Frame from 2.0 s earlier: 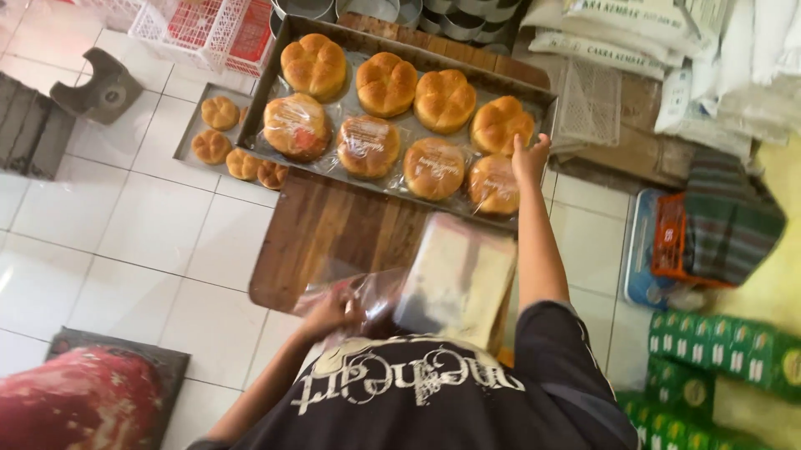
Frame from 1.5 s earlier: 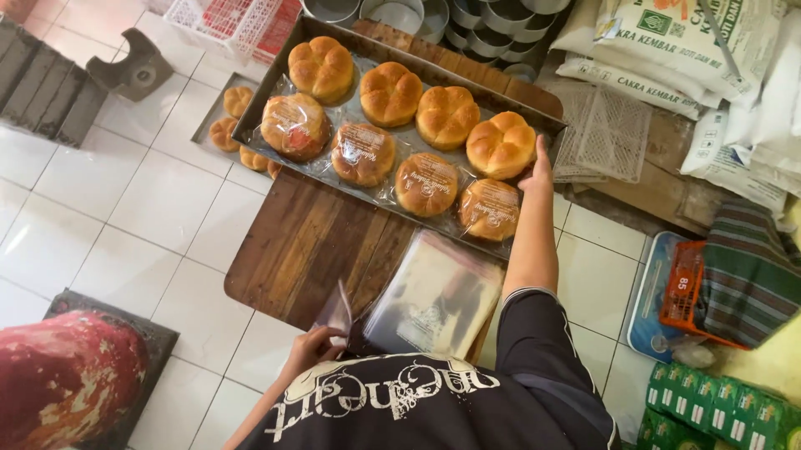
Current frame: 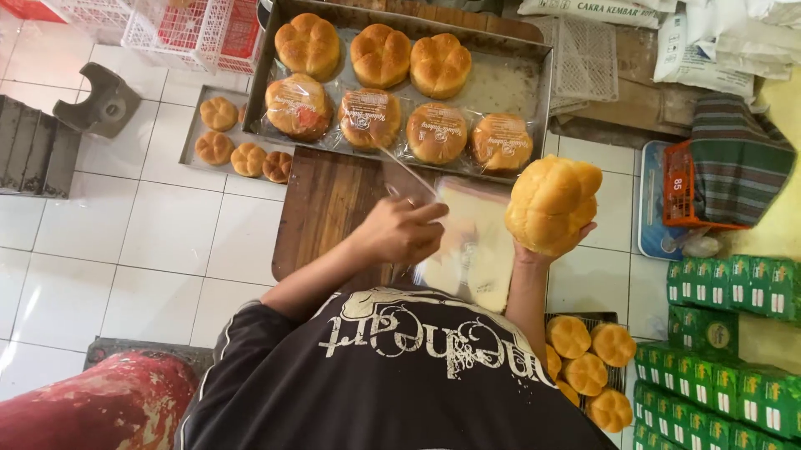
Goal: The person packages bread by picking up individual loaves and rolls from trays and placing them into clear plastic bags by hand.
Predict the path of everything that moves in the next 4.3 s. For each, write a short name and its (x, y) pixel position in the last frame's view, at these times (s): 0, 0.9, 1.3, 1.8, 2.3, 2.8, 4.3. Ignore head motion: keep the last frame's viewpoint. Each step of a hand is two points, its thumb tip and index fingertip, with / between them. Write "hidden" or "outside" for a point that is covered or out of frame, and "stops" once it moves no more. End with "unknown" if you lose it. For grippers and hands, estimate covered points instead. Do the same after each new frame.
golden flower-shaped bread loaf: (552, 204) (533, 187) (535, 174) (382, 234) (138, 380) (381, 267) (428, 243)
clear printed plastic bag: (411, 194) (390, 229) (360, 177) (323, 130) (379, 258) (348, 260) (498, 170)
left hand: (438, 228)/(424, 236) (442, 229)/(441, 222) (380, 173)/(377, 162) (344, 184)/(338, 171) (360, 227)/(354, 231) (380, 245)/(377, 247) (475, 174)/(468, 176)
right hand: (604, 219)/(582, 176) (603, 194)/(572, 149) (597, 168)/(564, 124) (543, 168)/(505, 124) (495, 181)/(452, 134) (459, 269)/(438, 209) (472, 212)/(480, 188)

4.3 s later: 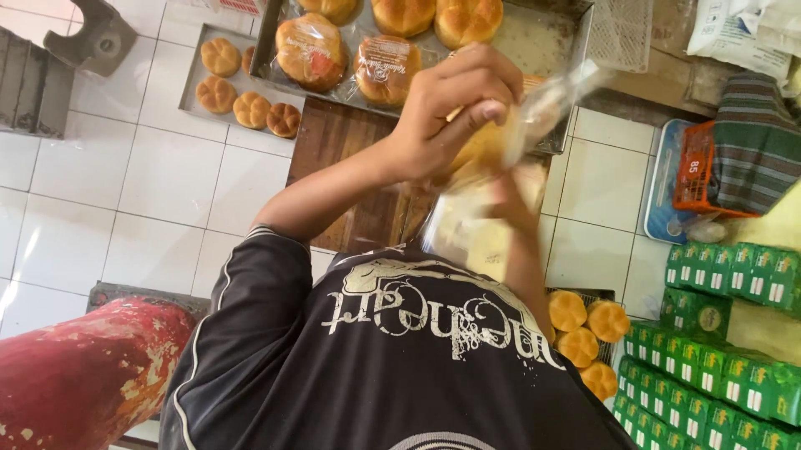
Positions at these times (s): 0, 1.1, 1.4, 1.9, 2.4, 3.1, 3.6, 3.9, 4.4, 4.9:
golden flower-shaped bread loaf: (486, 140) (424, 138) (437, 187) (410, 201) stops
clear printed plastic bag: (526, 122) (418, 132) (442, 167) (414, 187) (416, 193) (410, 197) stops
left hand: (510, 112)/(500, 118) (480, 159)/(474, 157) (403, 121)/(391, 93) (391, 156)/(400, 154) (403, 165)/(407, 158) (400, 169)/(408, 157) (391, 162)/(402, 156) (387, 177)/(395, 158) stops
right hand: (489, 172)/(499, 148) (415, 191)/(458, 129) (453, 178)/(480, 133) (450, 163)/(453, 149) (418, 155)/(419, 145) (597, 125)/(592, 139) (457, 185)/(464, 163) (437, 180)/(442, 156) (442, 172)/(448, 154) (446, 181)/(455, 152)

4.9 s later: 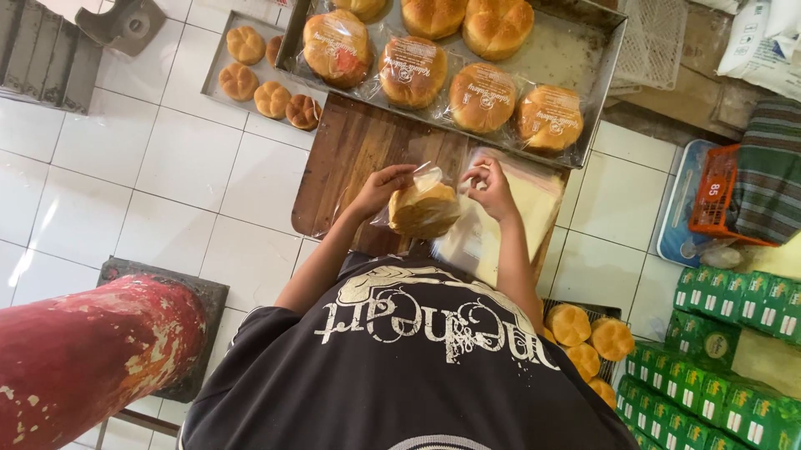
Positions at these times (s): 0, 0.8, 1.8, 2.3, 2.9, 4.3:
golden flower-shaped bread loaf: (423, 209) (424, 207) (421, 205) (415, 212) (407, 214) (631, 17)
clear printed plastic bag: (423, 201) (423, 200) (422, 199) (415, 206) (407, 212) (637, 16)
left hand: (400, 179)/(412, 166) (401, 178)/(415, 166) (386, 177)/(398, 166) (381, 176)/(394, 164) (377, 176)/(380, 183) (378, 185)/(373, 169)
right hand: (462, 189)/(474, 161) (482, 187)/(472, 181) (459, 176)/(486, 135) (454, 190)/(452, 173) (453, 201)/(445, 207) (644, 41)/(635, 28)

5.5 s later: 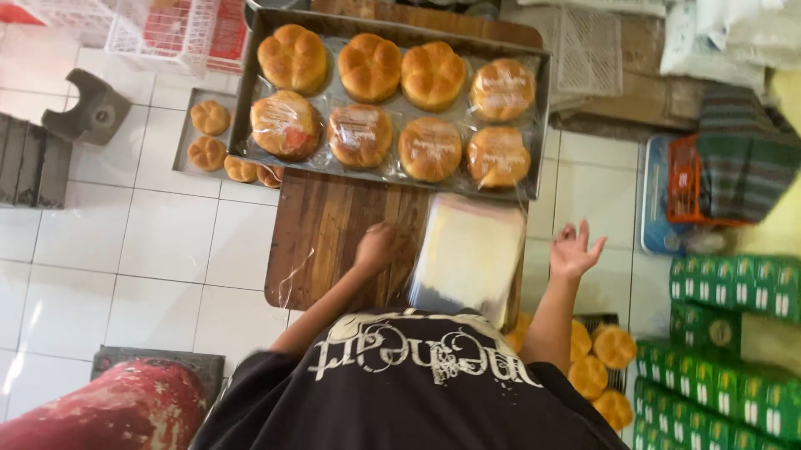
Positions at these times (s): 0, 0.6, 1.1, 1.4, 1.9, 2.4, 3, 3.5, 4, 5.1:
golden flower-shaped bread loaf: (433, 75) (433, 75) (433, 75) (433, 75) (433, 75) (433, 75) (433, 75) (433, 75) (433, 75) (395, 83)
clear printed plastic bag: hidden hidden (456, 243) (451, 243) (441, 239) (396, 264) (356, 220) (351, 170) (370, 187) (275, 187)
left hand: (400, 242)/(395, 236) (437, 260)/(443, 241) (438, 241)/(436, 238) (436, 217)/(421, 198) (440, 235)/(439, 226) (365, 244)/(355, 244) (359, 288)/(364, 265) (365, 226)/(366, 202) (349, 219)/(349, 218) (251, 216)/(245, 172)
right hand: (597, 231)/(578, 219) (499, 252)/(511, 247) (484, 242)/(483, 241) (496, 241)/(497, 236) (467, 246)/(486, 226) (401, 235)/(404, 232) (427, 183)/(417, 201) (391, 215)/(376, 222) (371, 220)/(364, 200) (418, 80)/(428, 96)

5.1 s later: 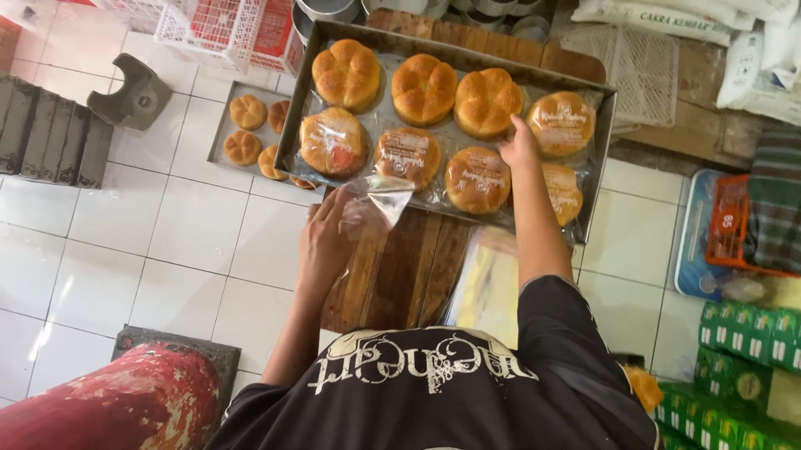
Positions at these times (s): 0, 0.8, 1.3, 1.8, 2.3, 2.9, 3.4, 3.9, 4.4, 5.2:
golden flower-shaped bread loaf: (488, 103) (498, 110) (488, 239) (508, 220) (483, 218) (442, 193) (431, 221) (448, 260) (431, 248) (429, 236)
clear printed plastic bag: (373, 204) (397, 174) (430, 171) (448, 185) (415, 182) (416, 187) (406, 217) (452, 257) (440, 244) (433, 225)
left hand: (343, 230)/(347, 186) (361, 210)/(363, 167) (441, 210)/(462, 181) (458, 243)/(477, 212) (448, 244)/(474, 218) (437, 227)/(455, 196) (444, 239)/(462, 205) (430, 264)/(466, 224) (418, 241)/(418, 205) (390, 207)/(397, 209)
right hand: (513, 101)/(514, 118) (535, 111)/(513, 106) (554, 211)/(526, 200) (549, 251)/(537, 223) (526, 227)/(504, 209) (476, 216)/(467, 201) (453, 236)/(474, 207) (481, 228)/(508, 216) (493, 242)/(493, 239) (460, 236)/(459, 211)

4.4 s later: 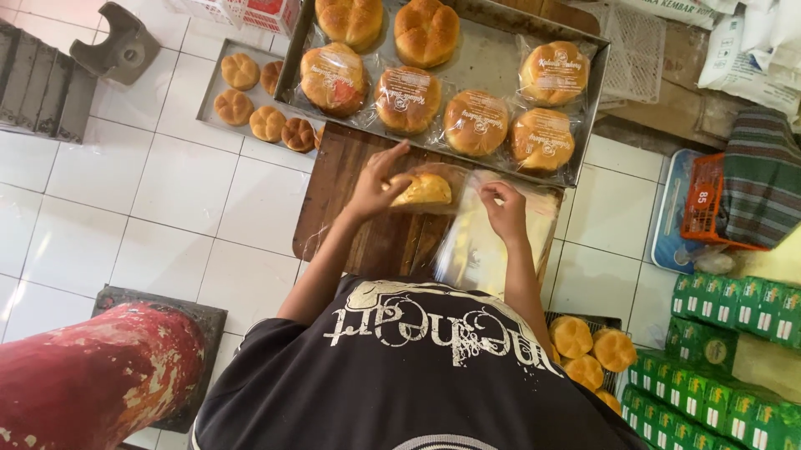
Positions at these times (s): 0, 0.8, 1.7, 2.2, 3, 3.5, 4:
golden flower-shaped bread loaf: (419, 191) (418, 185) (412, 226) (417, 222) (412, 222) (405, 217) (402, 212)
clear printed plastic bag: (428, 190) (421, 175) (412, 221) (417, 216) (409, 213) (406, 213) (400, 212)
left hand: (407, 183)/(409, 146) (380, 156)/(386, 159) (401, 193)/(412, 167) (401, 185)/(411, 169) (388, 191)/(397, 176) (364, 183)/(373, 190) (371, 188)/(370, 189)
right hand: (479, 191)/(479, 189) (448, 186)/(447, 161) (411, 169)/(411, 160) (581, 144)/(572, 157) (448, 192)/(450, 174) (451, 199)/(444, 202) (439, 206)/(437, 203)

